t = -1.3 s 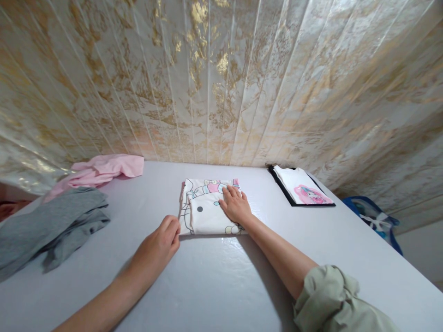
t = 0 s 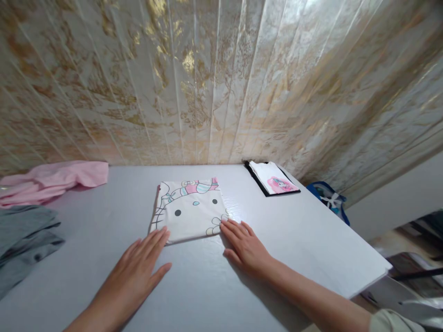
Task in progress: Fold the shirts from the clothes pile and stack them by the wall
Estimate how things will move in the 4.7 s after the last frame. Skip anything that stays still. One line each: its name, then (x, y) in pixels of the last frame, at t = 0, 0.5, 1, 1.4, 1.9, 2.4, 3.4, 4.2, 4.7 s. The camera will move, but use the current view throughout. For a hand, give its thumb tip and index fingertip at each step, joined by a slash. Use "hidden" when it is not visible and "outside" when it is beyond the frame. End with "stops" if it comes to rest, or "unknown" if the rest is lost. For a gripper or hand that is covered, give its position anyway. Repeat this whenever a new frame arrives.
white cartoon shirt with pink collar: (190, 211) (190, 211) (191, 211) (191, 212) (190, 215) (190, 213) (193, 242) (191, 225) (192, 223)
left hand: (168, 262)/(171, 235) (155, 245)/(154, 229) (150, 243)/(154, 228) (149, 243)/(153, 228) (146, 249)/(157, 237) (152, 255)/(163, 242) unknown
right hand: (225, 250)/(219, 226) (230, 229)/(226, 222) (230, 227)/(226, 207) (232, 228)/(225, 212) (239, 233)/(227, 230) (236, 237)/(224, 231) (255, 226)/(248, 224) (235, 217)/(229, 214) (225, 196)/(221, 193)

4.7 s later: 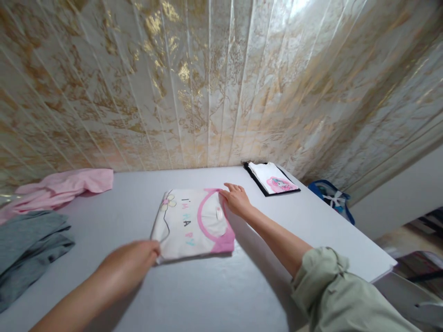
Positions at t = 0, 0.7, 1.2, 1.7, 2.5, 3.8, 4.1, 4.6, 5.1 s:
white cartoon shirt with pink collar: (193, 223) (196, 248) (192, 252) (193, 252) (191, 252) (201, 246) (193, 249) stops
right hand: (225, 196)/(221, 194) (238, 216)/(231, 214) (182, 205)/(179, 207) (175, 203)/(174, 206) (177, 218)/(179, 220) (232, 207)/(230, 203) (231, 207)/(228, 204) (231, 208)/(230, 207) (231, 208)/(232, 211)

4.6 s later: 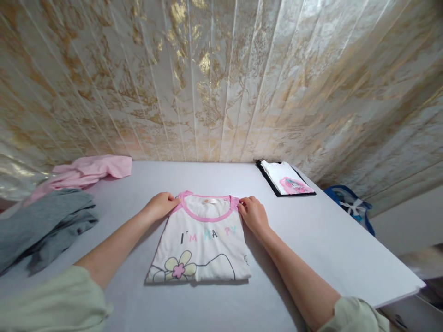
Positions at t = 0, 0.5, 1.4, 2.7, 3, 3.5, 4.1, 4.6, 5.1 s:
white cartoon shirt with pink collar: (202, 237) (202, 237) (201, 237) (200, 239) (200, 240) (202, 240) (201, 241) (209, 249) (219, 250)
left hand: (179, 201)/(175, 206) (177, 202)/(175, 206) (175, 212)/(171, 219) (182, 209)/(173, 211) (183, 209)/(178, 213) (185, 209)/(176, 212) (188, 212)/(180, 214) (219, 208)/(212, 202) (226, 211)/(221, 204)
right hand: (241, 204)/(239, 203) (240, 204)/(241, 207) (239, 215)/(242, 216) (234, 215)/(238, 211) (233, 210)/(237, 210) (233, 210)/(236, 213) (233, 209)/(236, 216) (221, 208)/(223, 209) (221, 211)/(224, 211)

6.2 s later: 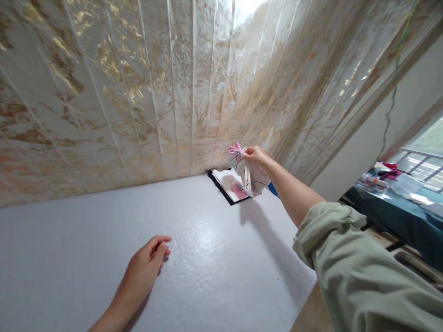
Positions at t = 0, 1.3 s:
white cartoon shirt with pink collar: (248, 172) (234, 177)
right hand: (242, 157)/(243, 156) (239, 168)/(239, 168)

